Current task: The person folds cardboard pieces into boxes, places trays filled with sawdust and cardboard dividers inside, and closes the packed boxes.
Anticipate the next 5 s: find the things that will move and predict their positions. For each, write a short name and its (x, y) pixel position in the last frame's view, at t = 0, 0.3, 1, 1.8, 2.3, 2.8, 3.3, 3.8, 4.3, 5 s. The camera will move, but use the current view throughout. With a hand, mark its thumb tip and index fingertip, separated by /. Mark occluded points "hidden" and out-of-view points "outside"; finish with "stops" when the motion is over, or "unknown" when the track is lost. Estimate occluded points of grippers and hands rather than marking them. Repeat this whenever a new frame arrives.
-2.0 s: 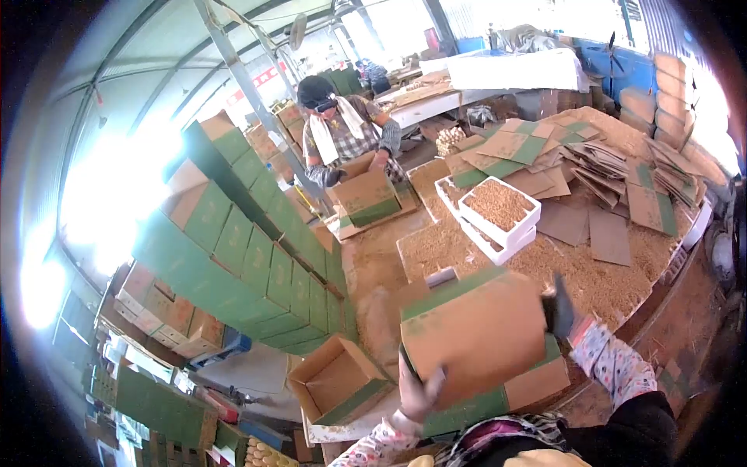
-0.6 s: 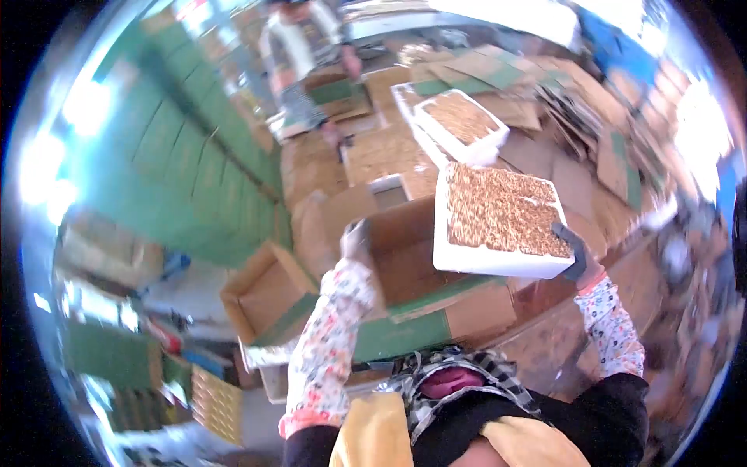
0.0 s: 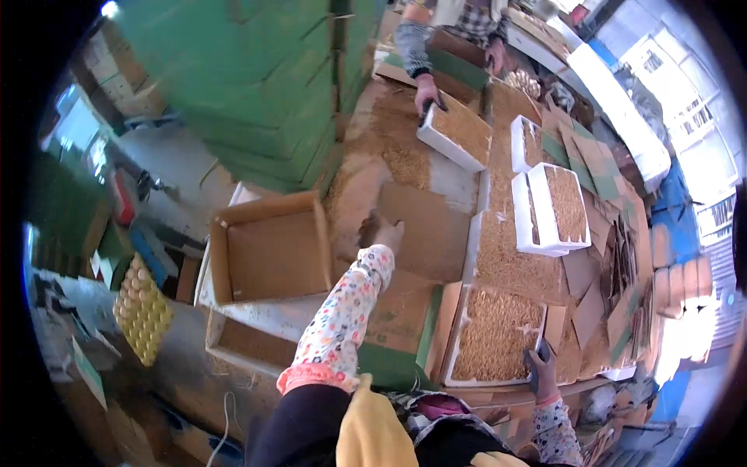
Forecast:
green and brown cardboard box: (488, 339) (488, 339) (497, 337) (486, 324) (311, 226) (292, 230) (248, 243) (259, 241) stops
brown cardboard divider sheet: (423, 231) (446, 215) (514, 346) (483, 332) (297, 247) (271, 215) (229, 243) (237, 240) stops
green and brown cardboard box: (397, 327) (397, 327) (397, 327) (397, 327) (397, 327) (397, 327) (397, 327) (397, 327) (422, 277) (428, 270)
left hand: (403, 234)/(385, 223) (418, 228)/(408, 219) (472, 367)/(474, 355) (407, 330)/(415, 327) (219, 282)/(231, 270) (222, 279)/(227, 271) (205, 275)/(212, 266) (336, 324)/(338, 313) (469, 302)/(457, 286) (482, 375)/(478, 327)
right hand: (532, 351)/(536, 339) (541, 349)/(547, 337) (501, 360)/(513, 330) (528, 335)/(515, 326) (380, 241)/(369, 231) (354, 247)/(356, 236) (309, 247)/(313, 238) (487, 341)/(511, 335) (597, 337)/(598, 327) (553, 348)/(553, 327)

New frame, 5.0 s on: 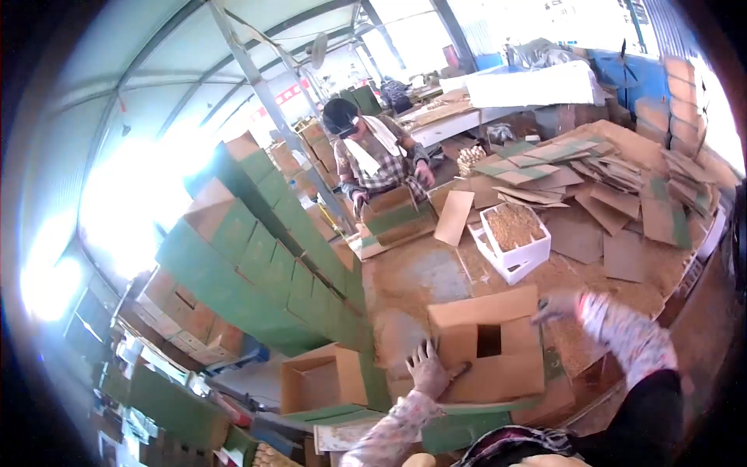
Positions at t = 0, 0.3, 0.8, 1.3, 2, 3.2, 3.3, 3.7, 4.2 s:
green and brown cardboard box: (487, 350) (498, 369) (492, 359) (473, 373) (475, 365) (481, 365) (482, 367) (490, 352) (494, 350)
white foam tray of sawdust: (636, 301) (636, 301) (636, 301) (636, 301) (568, 309) (482, 365) (482, 365) hidden hidden
brown cardboard divider sheet: (623, 255) (623, 255) (623, 255) (623, 255) (623, 255) (623, 238) (633, 222) (477, 359) (496, 360)
left hand: (471, 376)/(460, 353) (452, 366)/(434, 359) (431, 397)/(424, 377) (444, 352)/(438, 338) (420, 335)/(435, 333) (435, 339)/(435, 340) (437, 339)/(437, 339) (486, 383)/(486, 349) (429, 357)/(428, 357)
right hand: (528, 323)/(529, 309) (525, 369)/(520, 354) (524, 337)/(535, 313) (646, 328)/(651, 332) (614, 314)/(604, 312) (637, 254)/(641, 244) (633, 248)/(636, 240) (526, 333)/(524, 302) (539, 318)/(538, 302)

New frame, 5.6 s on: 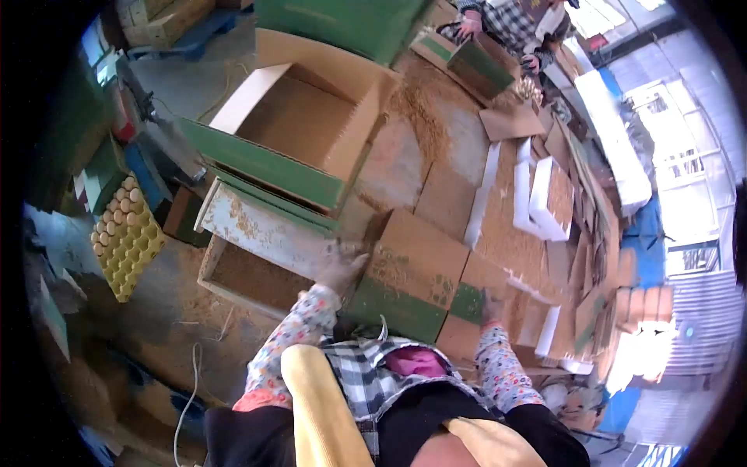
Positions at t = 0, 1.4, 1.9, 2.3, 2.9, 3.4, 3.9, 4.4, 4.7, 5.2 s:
green and brown cardboard box: (420, 280) (493, 289) (483, 269) (472, 262) (474, 260) (485, 276) (484, 280) (464, 265) (461, 263) (473, 287)
white foam tray of sawdust: (554, 198) (554, 198) (554, 198) (554, 198) (563, 217) (555, 256) (488, 267) (459, 274) stops
brown cardboard divider sheet: (571, 262) (571, 262) (571, 262) (571, 262) (571, 262) (571, 262) (571, 262) (571, 262) (566, 255) (546, 266)
left hand: (359, 259)/(339, 243) (481, 270)/(468, 227) (429, 299)/(450, 275) (477, 231)/(478, 205) (474, 217)/(471, 196) (489, 203)/(486, 199) (492, 207)/(477, 196) (483, 214)/(471, 201) (477, 208)/(468, 199) (474, 198)/(474, 186)
right hand: (484, 284)/(491, 277) (545, 300)/(554, 269) (514, 286)/(509, 277) (553, 240)/(533, 237) (566, 243)/(562, 238) (582, 276)/(566, 257) (511, 288)/(514, 273) (563, 279)/(577, 274) (548, 258)/(557, 256) (526, 299)/(527, 291)

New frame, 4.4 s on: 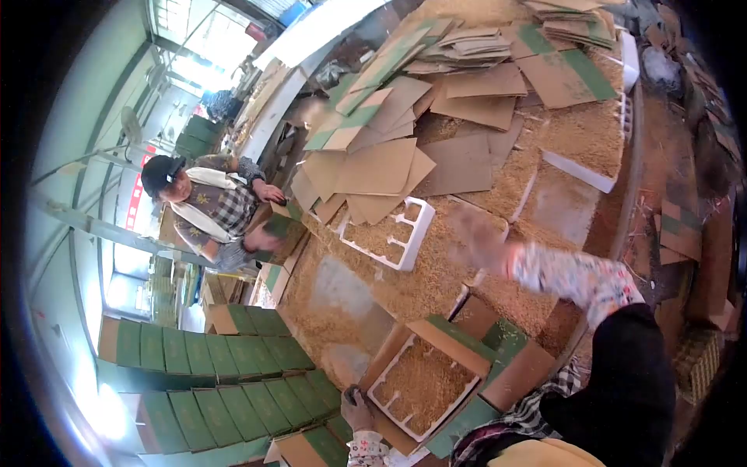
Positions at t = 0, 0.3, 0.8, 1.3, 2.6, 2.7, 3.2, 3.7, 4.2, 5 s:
green and brown cardboard box: (423, 379) (419, 383) (428, 405) (418, 407) outside outside stops
brown cardboard divider sheet: (453, 166) (456, 155) (375, 400) (417, 409) outside outside outside outside outside hidden
green and brown cardboard box: (496, 374) (496, 374) (496, 374) (496, 374) (496, 374) (496, 374) (423, 343) (424, 369) (437, 349) (444, 366)
left hand: (357, 389)/(351, 389) (355, 389)/(351, 389) (342, 399)/(337, 389) (409, 415)/(398, 401) outside outside (366, 448)/(358, 443) (363, 454)/(355, 445) (406, 425)/(375, 414) (378, 430)/(356, 422)
right hand: (456, 255)/(450, 222) (462, 186)/(461, 164) (433, 391)/(426, 386) (431, 393)/(416, 370) (310, 441)/(319, 441) (362, 404)/(369, 399) (489, 309)/(477, 287) (421, 372)/(421, 337) (418, 361)/(413, 339) (430, 352)/(430, 328)

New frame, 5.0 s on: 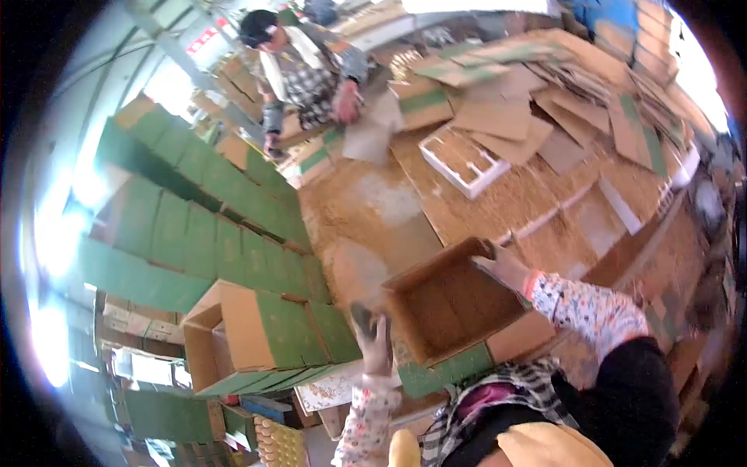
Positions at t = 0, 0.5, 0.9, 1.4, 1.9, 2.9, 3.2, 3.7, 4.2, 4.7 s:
green and brown cardboard box: (453, 301) (446, 313) (445, 312) (465, 301) (447, 302) (453, 310) (452, 298) (446, 302) (229, 284) (192, 328)
white foam tray of sawdust: (465, 160) (461, 158) (465, 162) (444, 260) (450, 300) hidden hidden hidden hidden hidden
brown cardboard divider sheet: (493, 117) (493, 117) (493, 117) (493, 117) (493, 117) (449, 311) (449, 293) (425, 317) (230, 278) hidden
left hand: (392, 321)/(367, 306) (394, 305)/(372, 290) (388, 304)/(364, 294) (375, 272)/(382, 265) (387, 296)/(382, 287) (385, 304)/(373, 285) (455, 325)/(447, 304) (423, 320)/(417, 327) (198, 402)/(198, 387) (280, 385)/(277, 387)
right hand: (478, 260)/(482, 243) (473, 177)/(476, 185) (498, 162)/(489, 167) (478, 242)/(476, 223) (525, 187)/(538, 165) (465, 345)/(442, 345) (475, 313)/(461, 288) (484, 277)/(478, 255) (300, 298)/(302, 277) (387, 310)/(395, 285)

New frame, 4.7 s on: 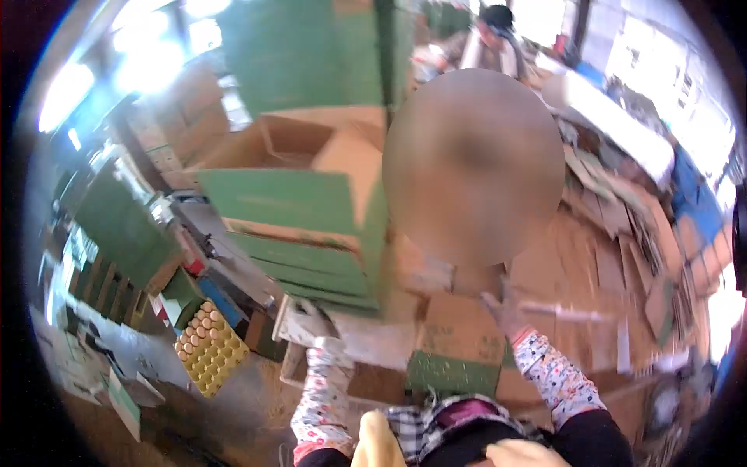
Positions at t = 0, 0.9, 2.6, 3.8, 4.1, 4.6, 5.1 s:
green and brown cardboard box: (473, 350) (598, 317) (551, 322) (543, 263) (532, 253) (544, 251) (534, 294)
left hand: (311, 294)/(298, 293) (508, 281)/(506, 276) (507, 322)/(497, 315) (498, 316)/(503, 312) (503, 231)/(488, 224) (564, 325)/(564, 299) (500, 242)/(489, 237)
right hand: (491, 293)/(500, 280) (606, 307)/(604, 299) (581, 318)/(568, 310) (553, 357)/(559, 346) (537, 316)/(518, 318) (550, 305)/(536, 302) (567, 313)/(550, 317)

